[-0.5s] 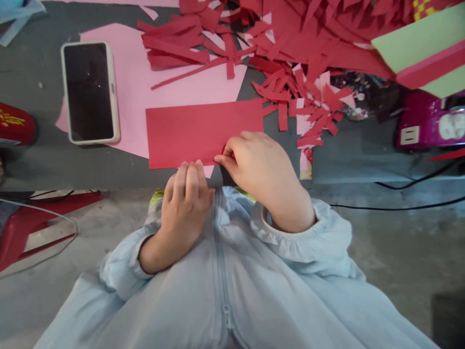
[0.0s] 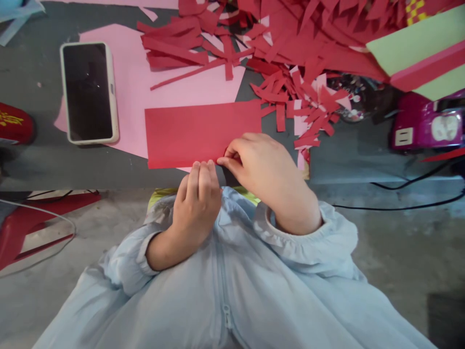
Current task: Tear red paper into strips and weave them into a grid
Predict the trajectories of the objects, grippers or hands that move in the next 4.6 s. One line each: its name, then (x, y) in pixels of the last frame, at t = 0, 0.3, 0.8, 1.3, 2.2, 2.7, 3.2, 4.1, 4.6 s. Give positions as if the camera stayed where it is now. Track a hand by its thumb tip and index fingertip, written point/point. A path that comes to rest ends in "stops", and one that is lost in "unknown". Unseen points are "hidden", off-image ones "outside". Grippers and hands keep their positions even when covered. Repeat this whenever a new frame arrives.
left hand: (219, 186)/(213, 165) (220, 185)/(213, 165) (216, 186)/(225, 164) (217, 187)/(228, 164) (224, 186)/(237, 162) (221, 183)/(247, 161) (224, 179)/(246, 159) (223, 182)/(251, 160) (220, 181)/(253, 160)
right hand: (224, 156)/(228, 160) (242, 155)/(244, 160) (240, 154)/(245, 157) (241, 153)/(244, 158) (257, 151)/(260, 157) (259, 148)/(261, 158) (266, 176)/(250, 162) (267, 172)/(260, 160) (268, 172)/(255, 154)

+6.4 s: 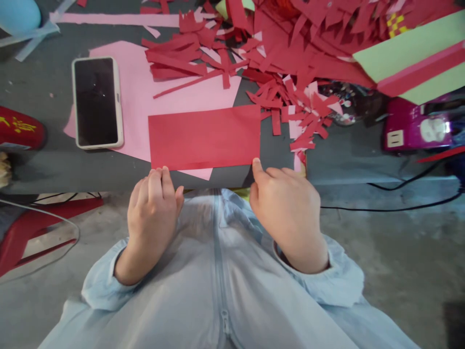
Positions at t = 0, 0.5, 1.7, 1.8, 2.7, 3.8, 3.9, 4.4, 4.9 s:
left hand: (179, 190)/(170, 166) (215, 192)/(204, 167) (241, 176)/(243, 161) (235, 177)/(237, 161) (181, 186)/(178, 166) (175, 192)/(168, 169) (179, 193)/(175, 170) (186, 190)/(179, 169) (230, 189)/(233, 168)
right hand: (262, 182)/(255, 161) (258, 180)/(254, 160) (262, 175)/(251, 164) (262, 176)/(252, 163) (266, 181)/(255, 163) (201, 182)/(190, 167) (198, 183)/(186, 167) (238, 183)/(223, 162) (262, 182)/(248, 163)

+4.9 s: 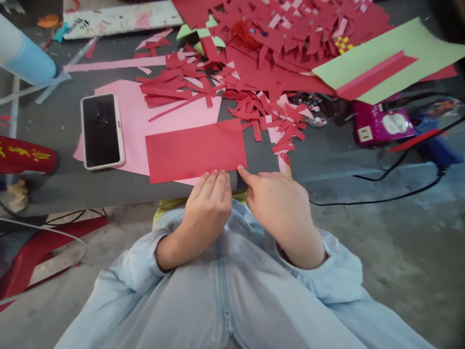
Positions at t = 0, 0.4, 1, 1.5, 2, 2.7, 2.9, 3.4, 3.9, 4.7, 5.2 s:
red paper rectangle: (196, 151) (196, 151) (196, 151) (196, 151) (196, 151) (195, 153) (197, 164) (223, 204) (225, 211) (221, 196) (216, 195)
left hand: (224, 194)/(225, 175) (230, 194)/(221, 172) (195, 199)/(185, 177) (172, 200)/(165, 180) (170, 197)/(165, 179) (154, 189)/(159, 187) (152, 194)/(157, 195) (144, 222)/(144, 224) (180, 200)/(168, 176) (187, 180)/(189, 181) (181, 173)/(190, 180)
right hand: (253, 185)/(239, 169) (254, 186)/(240, 170) (254, 186)/(241, 169) (261, 184)/(241, 170) (265, 182)/(246, 170) (248, 169)/(233, 158) (232, 174)/(226, 168) (257, 212)/(254, 204) (248, 191)/(242, 190) (211, 169)/(203, 172) (212, 182)/(206, 185)

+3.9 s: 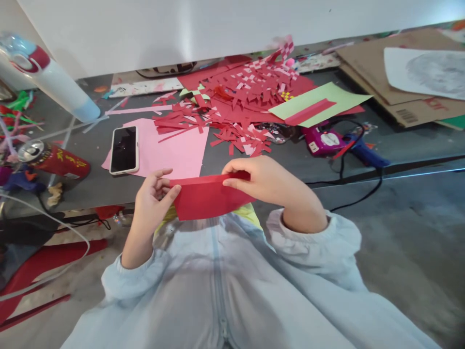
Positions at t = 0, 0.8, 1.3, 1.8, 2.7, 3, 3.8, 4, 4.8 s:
red paper rectangle: (212, 196) (210, 189) (206, 187) (204, 187) (203, 189) (203, 191) (199, 194) (198, 194) (201, 196)
left hand: (179, 186)/(171, 172) (185, 176)/(187, 180) (181, 169)/(188, 179) (186, 181)/(187, 181) (174, 181)/(173, 181) (171, 180)/(169, 180) (174, 194)/(182, 189) (177, 194)/(184, 190) (195, 195)/(200, 198)
right hand: (227, 180)/(224, 181) (202, 169)/(197, 172) (203, 177)/(200, 182) (208, 177)/(203, 183) (235, 173)/(232, 179) (242, 171)/(237, 179) (204, 198)/(203, 193) (206, 194)/(204, 194) (202, 194)/(203, 199)

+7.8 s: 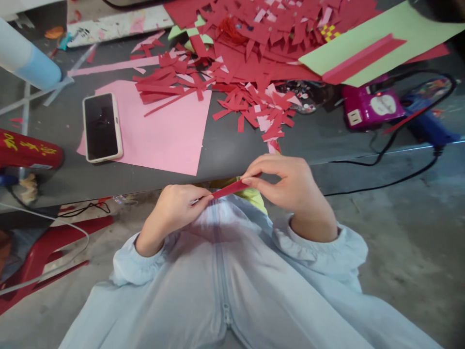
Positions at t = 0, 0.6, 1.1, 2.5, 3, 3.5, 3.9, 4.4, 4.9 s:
red paper rectangle: (217, 194) (209, 190) (207, 187) (208, 186) (206, 189) (207, 192) (212, 182) (198, 180) (201, 172)
left hand: (208, 196)/(212, 201) (193, 189)/(194, 193) (201, 189)/(200, 190) (202, 188)/(202, 194) (196, 193)/(198, 199) (191, 192)/(194, 198) (192, 177)/(194, 176) (187, 153)/(200, 135) (193, 178)/(196, 159)
right hand: (243, 177)/(245, 188) (247, 175)/(247, 179) (217, 183)/(214, 187) (213, 184)/(212, 188) (232, 177)/(228, 183) (248, 171)/(246, 178) (267, 147)/(255, 149) (210, 168)/(201, 152) (211, 164)/(200, 151)

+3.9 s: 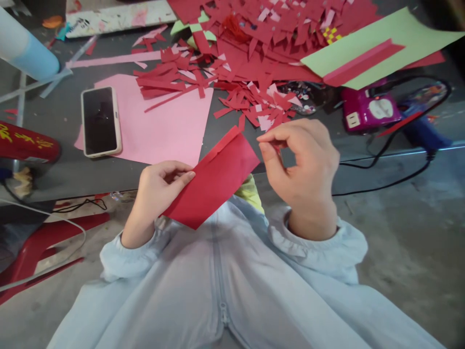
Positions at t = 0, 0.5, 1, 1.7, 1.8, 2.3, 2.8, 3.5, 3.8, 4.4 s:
red paper rectangle: (211, 179) (198, 177) (201, 170) (199, 171) (199, 171) (199, 171) (198, 171) (197, 169) stops
left hand: (191, 174)/(193, 173) (187, 151)/(200, 133) (192, 176)/(196, 156) (165, 181)/(170, 178) (162, 182)/(166, 177) (183, 175)/(189, 175) (161, 175)/(162, 157) (186, 174)/(191, 149) (185, 173)/(188, 147) (185, 172)/(187, 147)
right hand: (268, 146)/(256, 147) (210, 165)/(201, 149) (210, 162)/(200, 149) (206, 169)/(199, 150) (206, 169)/(198, 150) (208, 168)/(199, 150) (207, 168)/(198, 150) (205, 166)/(193, 149) (218, 165)/(209, 146) (233, 163)/(229, 142)

